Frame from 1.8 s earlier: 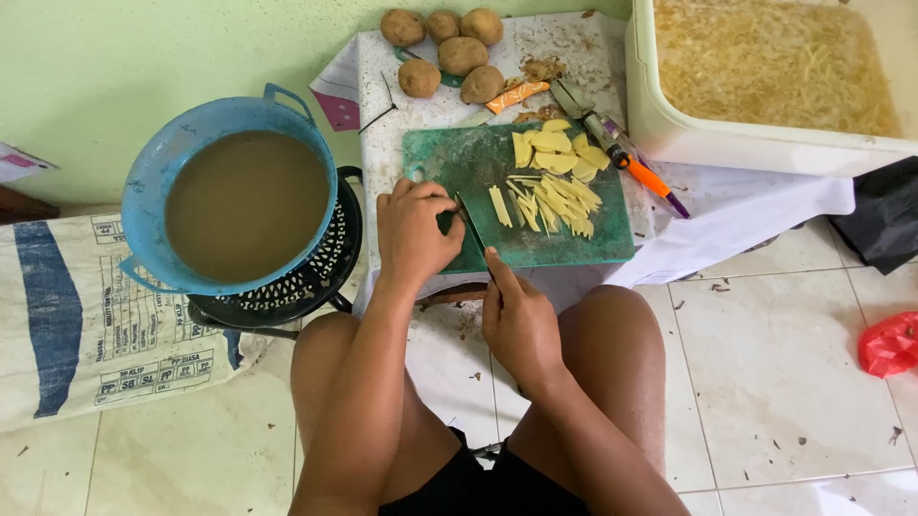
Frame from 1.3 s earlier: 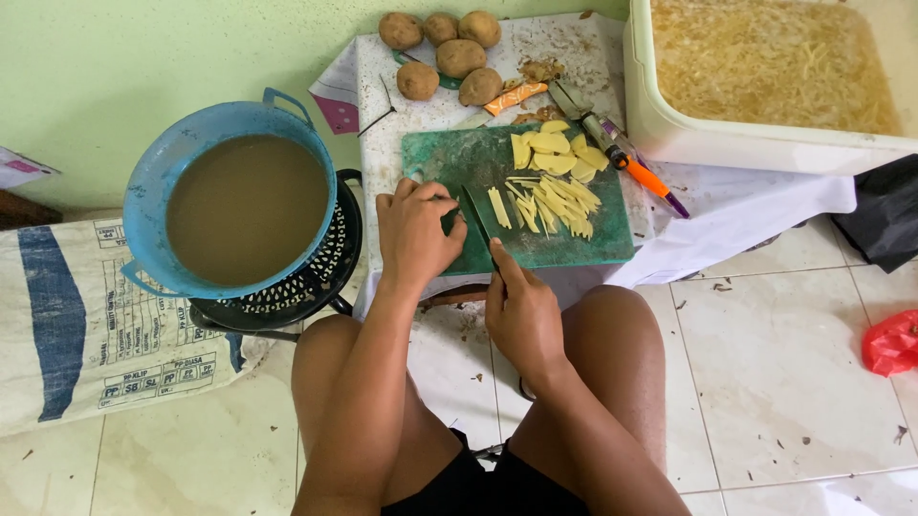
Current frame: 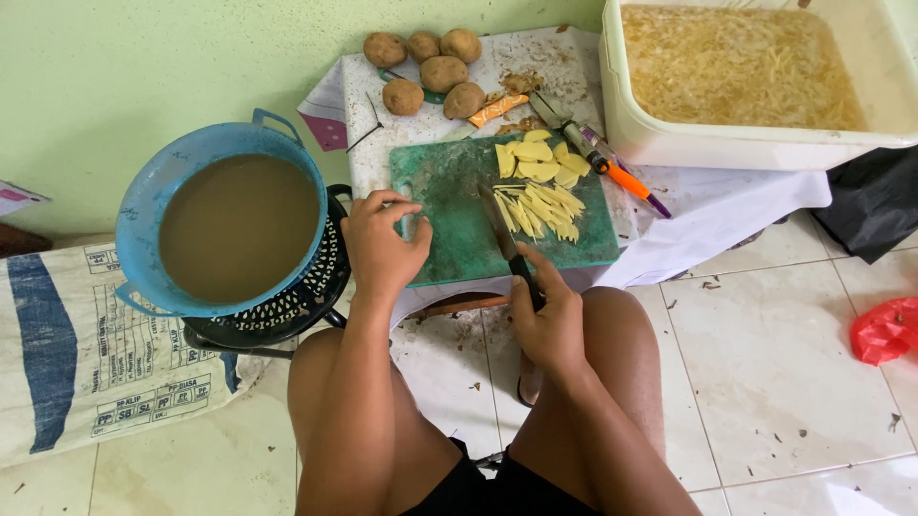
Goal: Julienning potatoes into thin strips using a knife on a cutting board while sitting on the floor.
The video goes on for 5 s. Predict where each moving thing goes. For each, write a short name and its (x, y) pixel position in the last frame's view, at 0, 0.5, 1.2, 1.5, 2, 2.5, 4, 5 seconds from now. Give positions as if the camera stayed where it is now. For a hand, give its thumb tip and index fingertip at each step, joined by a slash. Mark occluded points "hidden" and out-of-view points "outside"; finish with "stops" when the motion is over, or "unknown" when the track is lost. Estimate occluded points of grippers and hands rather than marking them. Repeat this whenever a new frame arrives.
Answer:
black-handled kitchen knife: (509, 247) (565, 171) (530, 131) (530, 131) (538, 125) (479, 183) (473, 251) (464, 254)
peeled potato slice: hidden hidden hidden hidden hidden (451, 221) (431, 226) (441, 224)
left hand: (419, 217)/(421, 212) (419, 217)/(420, 213) (419, 220)/(421, 213) (416, 220)/(420, 214) (416, 220)/(420, 214) (453, 225)/(452, 210) (424, 229)/(428, 219) (436, 236)/(440, 233)
right hand: (522, 282)/(523, 245) (548, 209)/(555, 194) (538, 165)/(547, 160) (538, 166)/(548, 159) (541, 162)/(554, 150) (462, 218)/(486, 224) (493, 283)/(488, 251) (485, 288)/(468, 252)

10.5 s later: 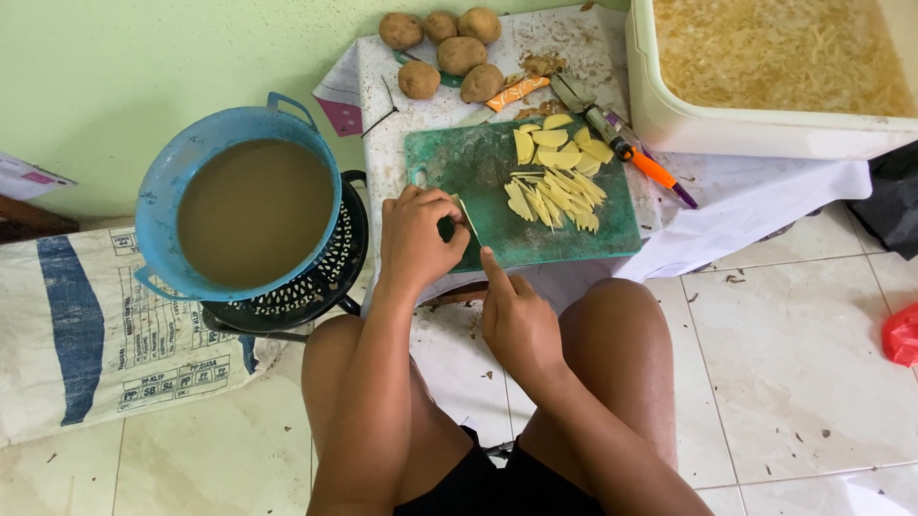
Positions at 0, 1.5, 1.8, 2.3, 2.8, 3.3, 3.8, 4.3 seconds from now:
right hand: (496, 293)/(484, 253) (497, 279)/(486, 236) (487, 284)/(476, 242) (487, 283)/(478, 241) (489, 281)/(480, 238) (486, 271)/(475, 229) (504, 281)/(494, 239) (489, 284)/(478, 243)

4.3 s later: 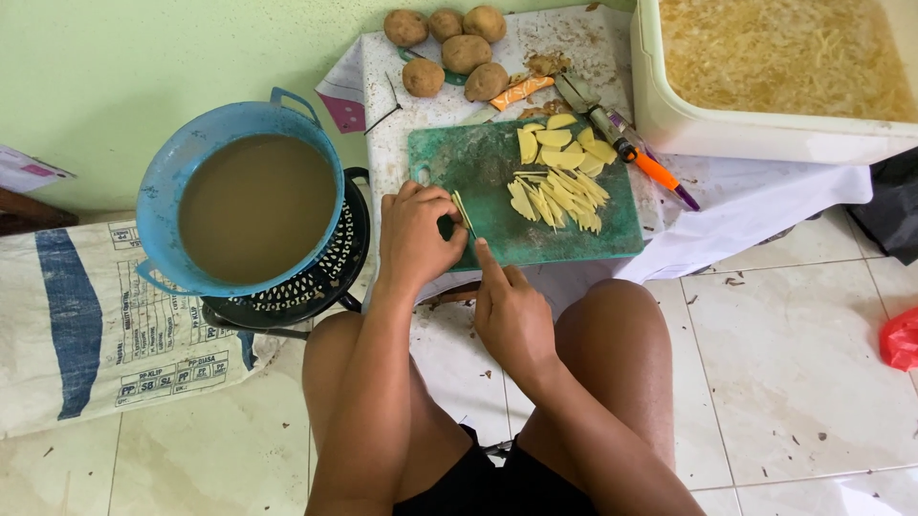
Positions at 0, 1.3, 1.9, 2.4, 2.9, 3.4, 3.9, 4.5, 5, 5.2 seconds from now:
black-handled kitchen knife: (476, 238) (470, 227) (471, 229) (498, 231) (476, 240) (473, 240) (470, 230) (472, 232) (503, 229) (491, 235)
right hand: (490, 282)/(480, 242) (483, 277)/(474, 229) (487, 275)/(477, 233) (510, 274)/(501, 232) (491, 284)/(479, 242) (487, 289)/(476, 244) (486, 275)/(475, 231) (487, 275)/(475, 234) (514, 274)/(506, 231) (504, 280)/(497, 239)

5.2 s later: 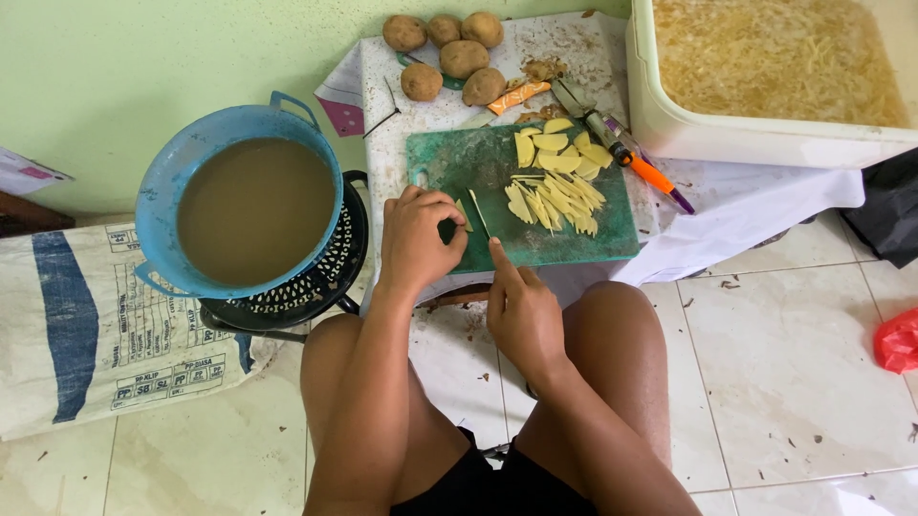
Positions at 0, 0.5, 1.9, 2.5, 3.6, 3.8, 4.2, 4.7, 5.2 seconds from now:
right hand: (502, 281)/(495, 240) (492, 290)/(480, 249) (491, 283)/(481, 242) (498, 287)/(491, 244) (492, 290)/(481, 247) (490, 292)/(479, 249) (491, 291)/(481, 248) (486, 278)/(477, 235) (491, 285)/(480, 245)

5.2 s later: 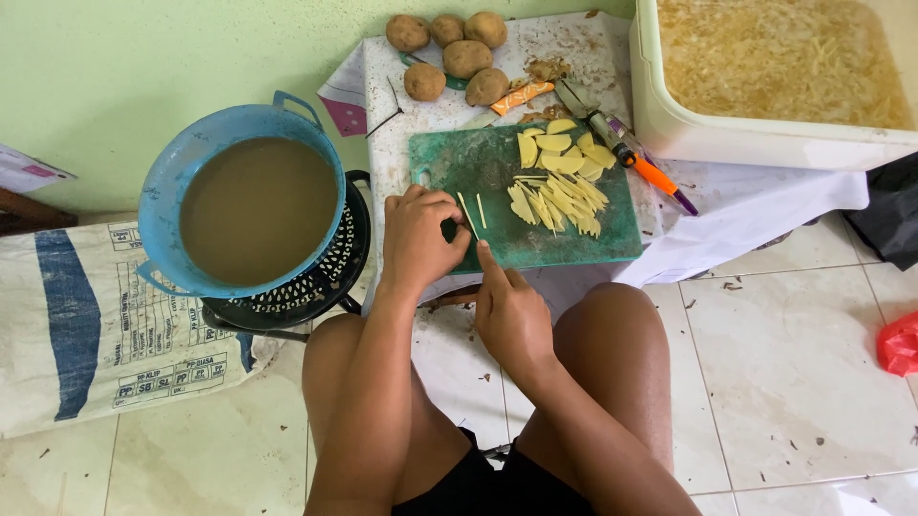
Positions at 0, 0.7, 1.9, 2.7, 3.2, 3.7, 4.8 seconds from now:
black-handled kitchen knife: (478, 239) (512, 231) (479, 243) (481, 249) (482, 246) (474, 252) (542, 235)
left hand: (458, 229)/(462, 226) (460, 225)/(465, 225) (451, 223)/(453, 221) (456, 220)/(457, 220) (457, 219)/(459, 221) (432, 206)/(439, 209) (530, 230)/(524, 209)
right hand: (492, 284)/(481, 243) (524, 276)/(516, 233) (495, 289)/(485, 243) (498, 296)/(487, 255) (498, 290)/(488, 250) (493, 294)/(480, 252) (553, 273)/(546, 239)

